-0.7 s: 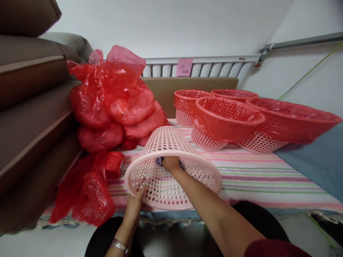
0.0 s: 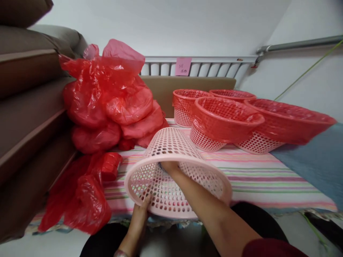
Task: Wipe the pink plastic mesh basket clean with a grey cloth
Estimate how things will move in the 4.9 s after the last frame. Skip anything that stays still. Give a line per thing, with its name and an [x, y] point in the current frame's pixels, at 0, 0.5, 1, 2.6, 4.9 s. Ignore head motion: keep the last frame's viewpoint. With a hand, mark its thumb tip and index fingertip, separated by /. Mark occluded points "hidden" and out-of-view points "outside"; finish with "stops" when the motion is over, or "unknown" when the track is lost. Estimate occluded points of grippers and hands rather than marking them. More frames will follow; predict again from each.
pink plastic mesh basket: [176, 174] [170, 172] [167, 172] [170, 176] [172, 177]
grey cloth with purple trim: [161, 166] [153, 193] [155, 203] [158, 173] hidden
left hand: [152, 192]/[150, 184] [151, 190]/[149, 186] [142, 186]/[142, 182] [155, 204]/[150, 194] [149, 204]/[146, 196]
right hand: [160, 151]/[159, 147] [157, 196]/[156, 188] [163, 212]/[159, 198] [161, 168]/[158, 164] unknown

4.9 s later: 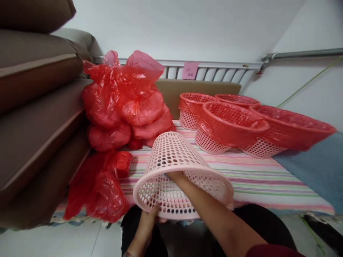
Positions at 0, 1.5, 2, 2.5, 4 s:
pink plastic mesh basket: [180, 177] [186, 174] [186, 174] [183, 173] [173, 172]
grey cloth with purple trim: hidden hidden [171, 195] hidden [161, 170]
left hand: [160, 200]/[155, 194] [169, 197]/[162, 191] [169, 197]/[164, 192] [169, 196]/[165, 193] [163, 196]/[155, 189]

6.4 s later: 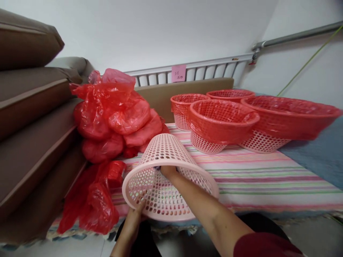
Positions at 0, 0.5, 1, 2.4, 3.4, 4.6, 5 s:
pink plastic mesh basket: [169, 178] [170, 182] [175, 182] [171, 179] [175, 181] [177, 186] [173, 185]
grey cloth with purple trim: hidden [161, 205] hidden [157, 173] [168, 175] [166, 177] [161, 173]
left hand: [146, 197]/[143, 190] [154, 208]/[153, 198] [159, 207]/[155, 201] [150, 204]/[146, 196] [160, 206]/[156, 199] [159, 212]/[155, 202] [151, 205]/[148, 199]

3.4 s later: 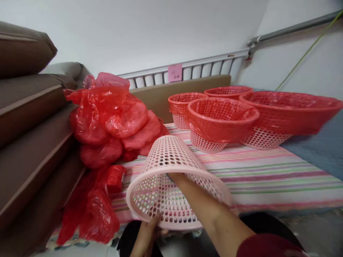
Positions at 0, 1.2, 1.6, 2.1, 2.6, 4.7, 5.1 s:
pink plastic mesh basket: [176, 183] [178, 189] [174, 188] [175, 186] [176, 184] [167, 181] [166, 180]
grey cloth with purple trim: [169, 178] [167, 180] [162, 176] [158, 199] hidden [157, 200] [173, 241]
left hand: [162, 211]/[158, 204] [161, 218]/[156, 206] [152, 211]/[150, 203] [155, 210]/[154, 205] [157, 209]/[156, 205] [150, 207]/[147, 198] [151, 207]/[146, 196]
right hand: [164, 162]/[163, 160] [163, 163]/[162, 158] [163, 164]/[162, 159] [165, 199]/[161, 189] [160, 159]/[158, 155] [156, 195]/[155, 185] [170, 237]/[162, 219]

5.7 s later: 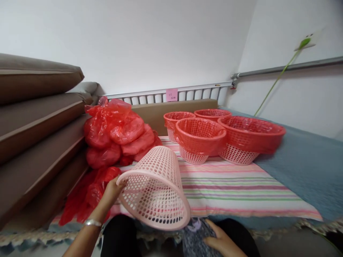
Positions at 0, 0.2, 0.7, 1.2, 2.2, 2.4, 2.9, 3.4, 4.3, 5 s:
pink plastic mesh basket: [156, 188] [159, 189] [162, 190] [160, 196] [164, 206] [162, 203] [153, 209] [151, 209] [152, 218] [145, 212]
grey cloth with purple trim: [198, 238] [207, 241] [223, 218] [158, 182] [168, 174] [184, 173] [164, 175] [165, 179] [147, 184] [181, 195]
left hand: [128, 180]/[128, 180] [131, 178]/[132, 176] [139, 185]/[146, 172] [150, 179]/[151, 172] [146, 199]/[157, 176] [137, 200]/[145, 180] [132, 195]/[142, 180] [133, 205]/[144, 184] [140, 193]/[152, 182] [128, 214]/[137, 195]
right hand: [206, 238]/[195, 225] [214, 230]/[205, 218] [222, 203]/[222, 188] [158, 184]/[151, 174] [177, 172]/[165, 166] [182, 169]/[179, 161] [168, 174]/[162, 171] [168, 179]/[162, 169] [153, 185]/[148, 180] [176, 180]/[177, 172]

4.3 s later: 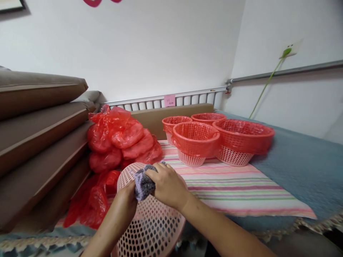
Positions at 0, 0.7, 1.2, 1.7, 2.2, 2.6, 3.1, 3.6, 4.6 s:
pink plastic mesh basket: [150, 212] [144, 209] [149, 217] [143, 215] [157, 213] [155, 208] [153, 208] [152, 209] [140, 212]
grey cloth with purple trim: [145, 182] [177, 194] [169, 183] [165, 184] [163, 169] [161, 165] [171, 171] [180, 176] [181, 197]
left hand: [139, 191]/[150, 181] [128, 210]/[137, 193] [136, 194]/[148, 178] [133, 193]/[146, 180] [134, 184]/[144, 169] [129, 180]/[138, 167] [127, 181]/[135, 169] [123, 185]/[130, 170] [128, 169]/[132, 169]
right hand: [150, 183]/[146, 179] [173, 180]/[174, 173] [169, 178]/[163, 173] [164, 179]/[159, 176] [159, 163]/[156, 160] [153, 158]/[150, 150] [163, 159]/[165, 153] [173, 162]/[176, 158] [175, 175]/[175, 172]

